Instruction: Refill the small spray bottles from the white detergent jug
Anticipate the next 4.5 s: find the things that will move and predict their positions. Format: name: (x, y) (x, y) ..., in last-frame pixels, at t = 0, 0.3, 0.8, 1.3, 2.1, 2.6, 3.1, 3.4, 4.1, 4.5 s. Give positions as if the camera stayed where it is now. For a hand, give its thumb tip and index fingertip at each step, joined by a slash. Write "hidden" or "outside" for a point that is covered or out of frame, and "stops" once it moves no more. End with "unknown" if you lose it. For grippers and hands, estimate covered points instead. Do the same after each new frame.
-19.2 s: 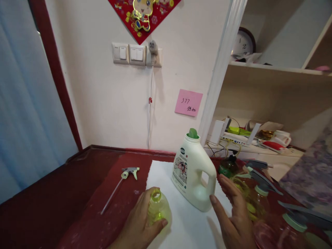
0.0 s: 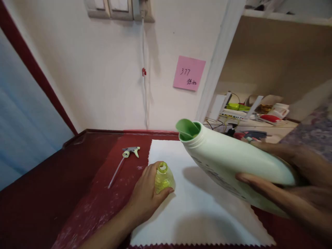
white detergent jug: (241, 169) (213, 154) (195, 146) (204, 147) stops
grey and green spray head with tube: (130, 151) (130, 151) (130, 151) (130, 151) (130, 151) (130, 151) (133, 152) (129, 138) (139, 115) (162, 162)
left hand: (169, 186)/(163, 164) (167, 183)/(161, 164) (167, 182)/(159, 163) (169, 184)/(157, 162) (135, 181)/(138, 170) (125, 159)/(122, 153) (131, 153)/(128, 151) (129, 139)/(126, 137) (155, 120)/(146, 107) (169, 166)/(163, 152)
right hand: (249, 179)/(256, 151) (219, 152)/(228, 139) (204, 139)/(211, 134) (202, 162)/(207, 151) (161, 183)/(165, 164) (161, 185)/(165, 165) stops

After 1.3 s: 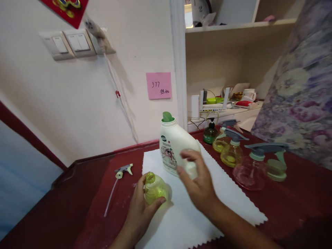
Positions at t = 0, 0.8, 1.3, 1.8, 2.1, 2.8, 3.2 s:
grey and green spray head with tube: (123, 171) (123, 171) (123, 171) (125, 172) (115, 161) (101, 146) (146, 176)
left hand: (162, 194)/(149, 175) (126, 202)/(130, 189) (118, 182)/(116, 176) (124, 173)/(121, 172) (116, 162)/(114, 160) (121, 144)/(113, 134) (153, 178)/(148, 165)
right hand: (180, 165)/(182, 154) (152, 197)/(155, 176) (153, 198)/(156, 177) stops

